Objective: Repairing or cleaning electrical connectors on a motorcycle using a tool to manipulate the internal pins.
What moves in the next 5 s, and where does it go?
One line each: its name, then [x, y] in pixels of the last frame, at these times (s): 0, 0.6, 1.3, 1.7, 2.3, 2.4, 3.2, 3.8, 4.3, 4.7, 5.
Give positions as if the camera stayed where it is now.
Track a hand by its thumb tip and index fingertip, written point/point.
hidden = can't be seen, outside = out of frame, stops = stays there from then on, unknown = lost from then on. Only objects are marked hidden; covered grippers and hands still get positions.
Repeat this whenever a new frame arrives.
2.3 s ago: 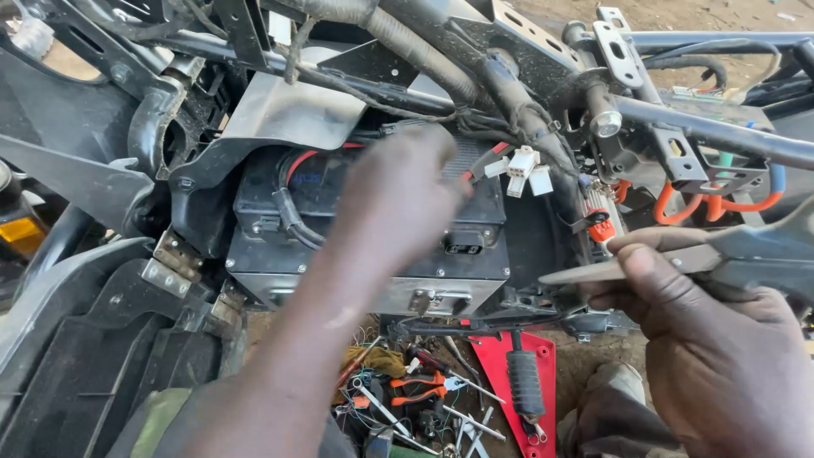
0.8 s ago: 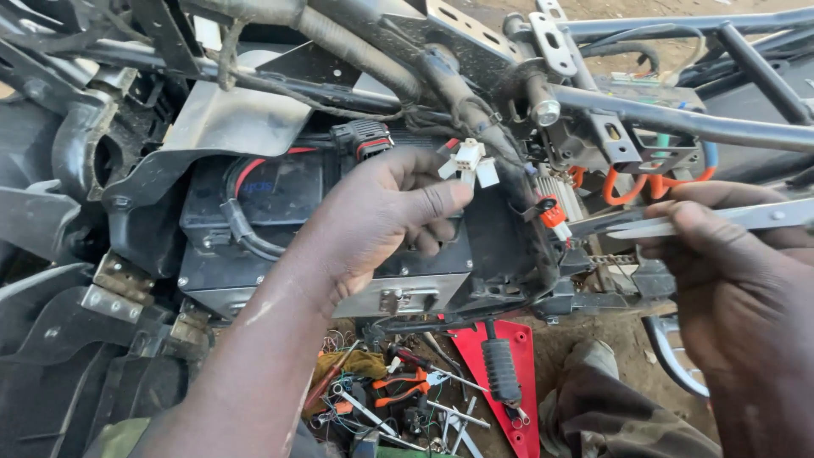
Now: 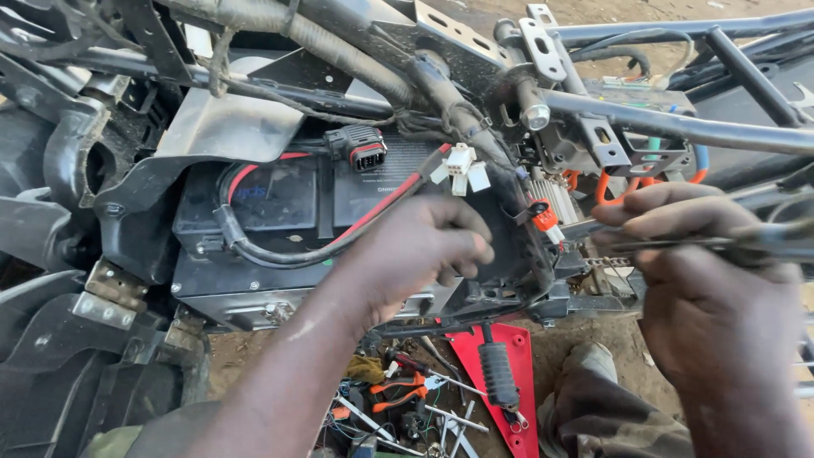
grey-handled scissors: [738, 243] [623, 219] [604, 221] [633, 227] [622, 232] [621, 235] [682, 208] [633, 223] [625, 219] [641, 248] [603, 279]
small white plug with thin red wire: [555, 235] [555, 231] [559, 231] [567, 227] [537, 245] [533, 248] [498, 269] stops
left hand: [485, 258]/[483, 245] [534, 241]/[559, 186] [541, 232]/[536, 208] [550, 220]/[542, 211] [550, 218]/[538, 208] [553, 218]/[538, 209] [438, 180]/[440, 159] [444, 181]/[454, 168] [444, 183]/[448, 172] [496, 246]/[489, 265] [454, 225]/[448, 253]
right hand: [636, 260]/[641, 236] [548, 240]/[534, 204] [547, 235]/[538, 232] [559, 232]/[549, 217] [553, 233]/[545, 225] [555, 237]/[546, 222] [676, 244]/[607, 200] [562, 218]/[582, 216] [535, 227]/[549, 211] [533, 231]/[551, 225] [499, 265]/[507, 238]

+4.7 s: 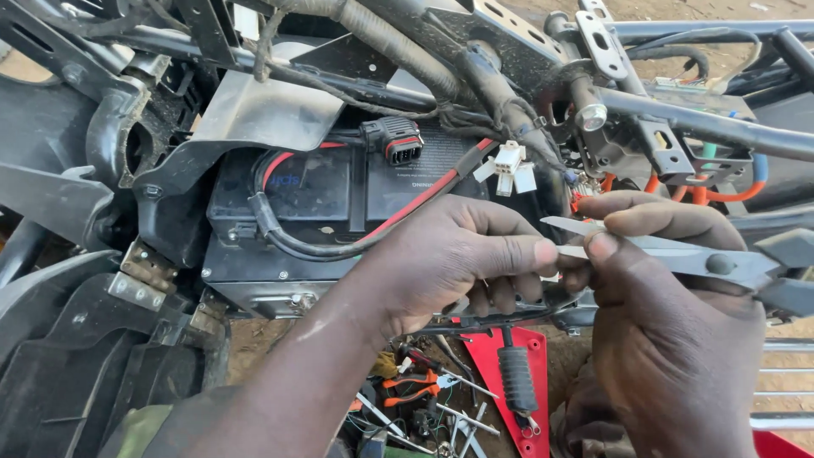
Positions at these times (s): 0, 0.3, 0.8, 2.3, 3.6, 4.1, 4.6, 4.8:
grey-handled scissors: [725, 265] [680, 296] [603, 318] [628, 282] [643, 278] [713, 247] [662, 283] [673, 265]
left hand: [553, 252]/[542, 271] [507, 227]/[498, 256] [486, 211]/[472, 237] [506, 183]/[497, 162] [518, 183]/[499, 167] [514, 183]/[500, 165] [511, 172]/[502, 159] [511, 182]/[500, 162]
right hand: [597, 239]/[618, 233] [559, 273]/[569, 245] [539, 291]/[524, 248] [553, 251]/[556, 214] [563, 223]/[556, 191] [621, 217]/[609, 186] [567, 230]/[565, 204] [585, 215]/[589, 197]

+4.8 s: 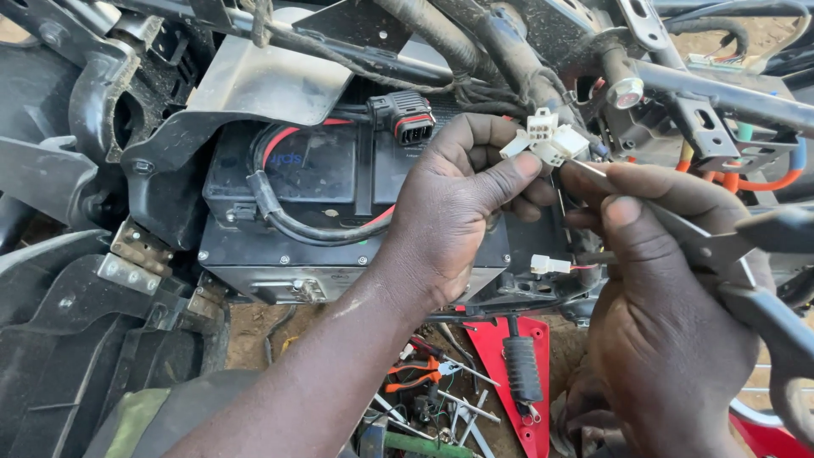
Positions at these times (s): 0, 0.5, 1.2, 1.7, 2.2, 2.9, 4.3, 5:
grey-handled scissors: [719, 257] [701, 267] [631, 288] [600, 322] [585, 307] [617, 309] [631, 307] [636, 310]
right hand: [618, 200]/[623, 179] [600, 199]/[606, 181] [566, 201]/[563, 203] [557, 268]/[528, 232] [554, 242]/[521, 217] [559, 228]/[548, 217] stops

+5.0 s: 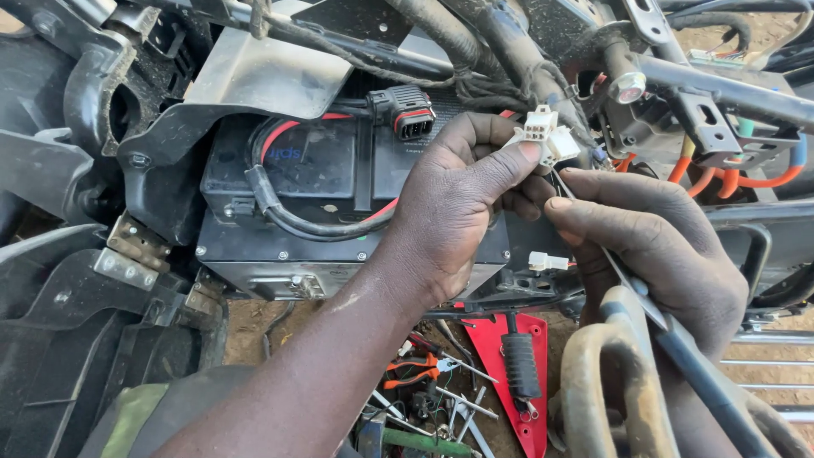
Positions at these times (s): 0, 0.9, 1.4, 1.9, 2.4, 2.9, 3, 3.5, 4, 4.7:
grey-handled scissors: [639, 305] [695, 284] [729, 266] [594, 301] [751, 258] [713, 269] [742, 264] [723, 266] [571, 304] [564, 309]
right hand: [565, 219]/[555, 211] [584, 200]/[576, 199] [606, 197]/[607, 195] [543, 236]/[531, 208] [625, 196]/[634, 181] [591, 202]/[600, 192] [598, 222]/[604, 192] [598, 197]/[608, 186] [549, 245]/[524, 211] [533, 220]/[525, 202]

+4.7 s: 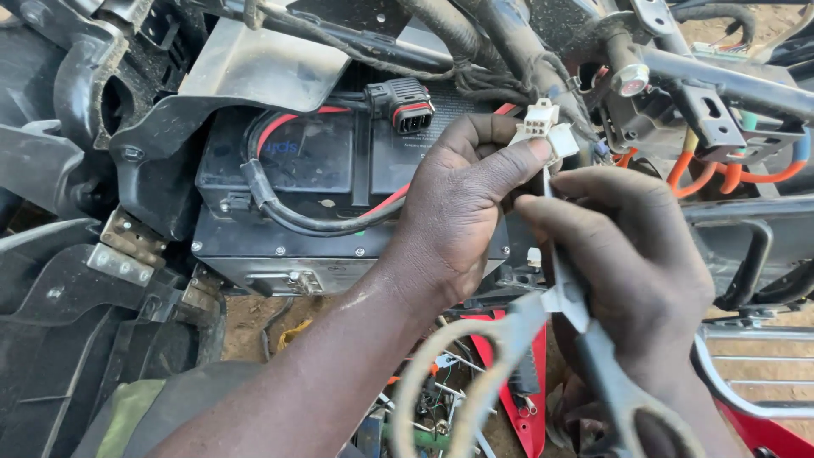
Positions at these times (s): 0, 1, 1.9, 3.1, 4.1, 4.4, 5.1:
grey-handled scissors: [562, 305] [582, 307] [596, 312] [604, 303] [691, 311] [651, 305] [653, 295]
right hand: [532, 216]/[523, 197] [524, 235]/[518, 226] [535, 238]/[523, 233] [541, 229]/[533, 222] [584, 249]/[550, 242] [574, 227]/[554, 220] [571, 224]/[547, 219]

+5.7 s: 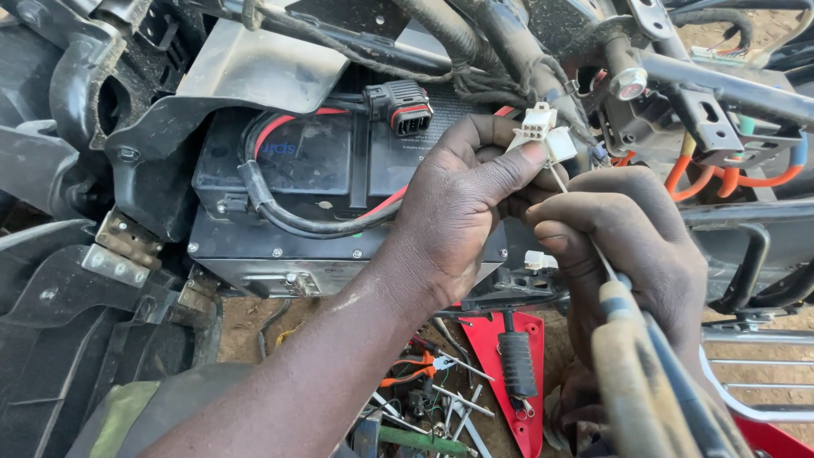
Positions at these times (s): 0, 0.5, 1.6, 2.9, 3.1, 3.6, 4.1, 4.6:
grey-handled scissors: [621, 299] [684, 310] [646, 297] [788, 282] [727, 290] [692, 288] [750, 281] [710, 302]
left hand: [536, 145]/[528, 142] [546, 145]/[532, 145] [567, 134]/[546, 146] [559, 138]/[537, 136] [556, 137]/[540, 139] [561, 135]/[532, 141] [566, 146]/[526, 142] [518, 138]/[520, 141]
right hand: [548, 219]/[536, 215] [592, 235]/[565, 223] [574, 215]/[552, 206] [657, 221]/[603, 225] [633, 215]/[590, 218] [601, 204]/[573, 204] [638, 209]/[595, 219] [593, 227]/[569, 212]

